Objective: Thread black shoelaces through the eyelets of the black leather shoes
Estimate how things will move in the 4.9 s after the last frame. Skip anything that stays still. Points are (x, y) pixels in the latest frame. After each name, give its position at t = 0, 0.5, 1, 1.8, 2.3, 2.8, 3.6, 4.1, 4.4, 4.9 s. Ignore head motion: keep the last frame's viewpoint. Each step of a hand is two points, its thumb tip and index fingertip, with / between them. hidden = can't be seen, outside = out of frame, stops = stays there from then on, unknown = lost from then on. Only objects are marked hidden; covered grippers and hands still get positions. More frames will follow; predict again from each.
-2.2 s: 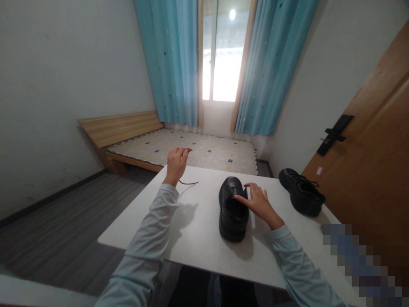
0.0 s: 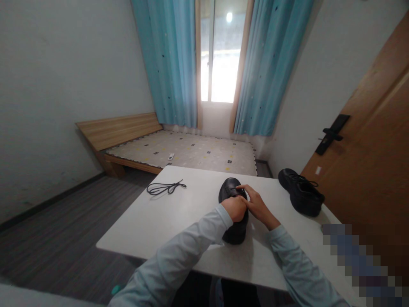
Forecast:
black leather shoe: (234, 213) (234, 212) (234, 212) (236, 212) (237, 213) (236, 214) (236, 216) (226, 217) stops
gray insole: hidden hidden hidden hidden hidden hidden (253, 197) (268, 198) (270, 182) (273, 201)
right hand: (238, 195)/(236, 190) (238, 195)/(236, 190) (238, 195)/(236, 190) (240, 197)/(236, 190) (246, 187)/(237, 189) (237, 203)/(236, 189) (239, 200)/(239, 197) (248, 197)/(248, 196) (253, 190)/(255, 186) (264, 198)/(260, 194)

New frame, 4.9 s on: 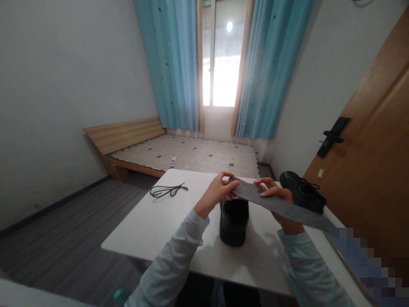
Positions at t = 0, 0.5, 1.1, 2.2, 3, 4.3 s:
black leather shoe: (234, 218) (234, 218) (231, 225) (239, 216) (240, 215) (238, 210)
gray insole: (276, 205) (245, 216) (242, 214) (193, 194) (175, 194) (169, 195)
left hand: (239, 182)/(235, 177) (230, 186)/(229, 180) (225, 182)/(227, 178) (193, 169)/(193, 168) (176, 173)/(178, 171) (249, 240)/(247, 224)
right hand: (267, 201)/(263, 197) (243, 204)/(240, 194) (243, 202)/(240, 187) (245, 204)/(240, 193) stops

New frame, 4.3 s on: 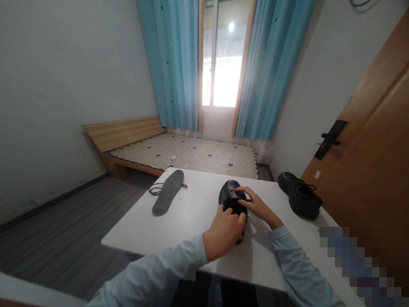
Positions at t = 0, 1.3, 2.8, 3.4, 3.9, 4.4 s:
black leather shoe: (232, 207) (199, 184) (166, 191) stops
left hand: (243, 237)/(241, 221) (194, 202)/(199, 195) (223, 187)/(225, 185) (221, 196)/(225, 195) stops
right hand: (239, 201)/(235, 191) (245, 194)/(248, 196) (245, 194)/(247, 196) (262, 190)/(261, 189) (298, 193)/(298, 189) (299, 197)/(300, 196)

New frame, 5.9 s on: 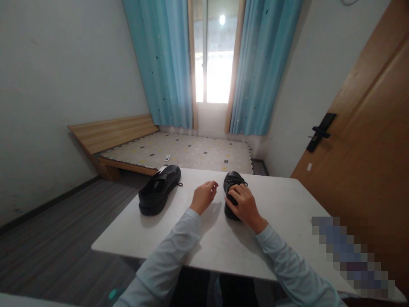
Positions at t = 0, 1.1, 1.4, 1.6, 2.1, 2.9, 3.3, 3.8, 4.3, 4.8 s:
black leather shoe: (235, 194) (227, 205) stops
threaded black shoelace: (236, 181) (236, 181) (230, 192) (233, 192) (229, 192) (234, 189) (235, 189) (238, 193) (241, 194) (236, 194)
left hand: (215, 187)/(218, 187) (225, 191)/(228, 187) (225, 193)/(228, 187) (226, 195)/(228, 186) (224, 198)/(228, 184) (223, 198)/(226, 184) (223, 198)/(228, 188) (223, 198)/(227, 188) (223, 199)/(230, 189) (225, 195)/(227, 191)
right hand: (227, 197)/(228, 197) (221, 214)/(221, 216) (236, 195)/(232, 195) (240, 188)/(238, 185) (231, 193)/(231, 196) (244, 180)/(243, 184) (249, 178)/(247, 182) (253, 177)/(252, 182) (260, 176)/(261, 179) (238, 187)/(238, 187)

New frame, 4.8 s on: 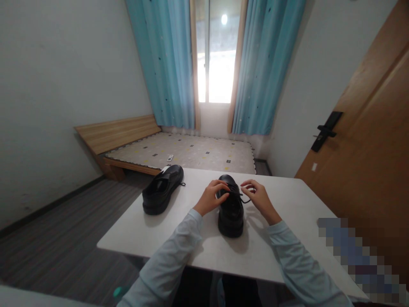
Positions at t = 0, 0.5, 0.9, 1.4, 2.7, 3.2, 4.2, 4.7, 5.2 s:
threaded black shoelace: (239, 194) (225, 188) (222, 190) (230, 192) (231, 192) (230, 192) (233, 192) (237, 193) (243, 193)
left hand: (229, 195)/(230, 191) (215, 179)/(216, 180) (203, 175)/(206, 178) (228, 197)/(230, 186) (227, 197)/(230, 187) (227, 197)/(230, 187) stops
right hand: (241, 187)/(242, 187) (236, 197)/(231, 192) (236, 197)/(231, 193) (234, 195)/(231, 193) (235, 195)/(232, 194) (234, 194)/(235, 193) (236, 192)/(236, 192) (240, 186)/(236, 188) (255, 178)/(252, 181)

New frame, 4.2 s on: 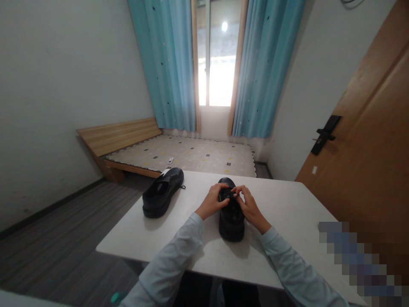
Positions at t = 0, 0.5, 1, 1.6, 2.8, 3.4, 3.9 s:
threaded black shoelace: (233, 195) (237, 196) (243, 197) (240, 203) (236, 199) stops
right hand: (236, 195)/(236, 196) (240, 190)/(236, 192) (254, 181)/(252, 184) (251, 184)/(254, 183) (234, 194)/(236, 195) stops

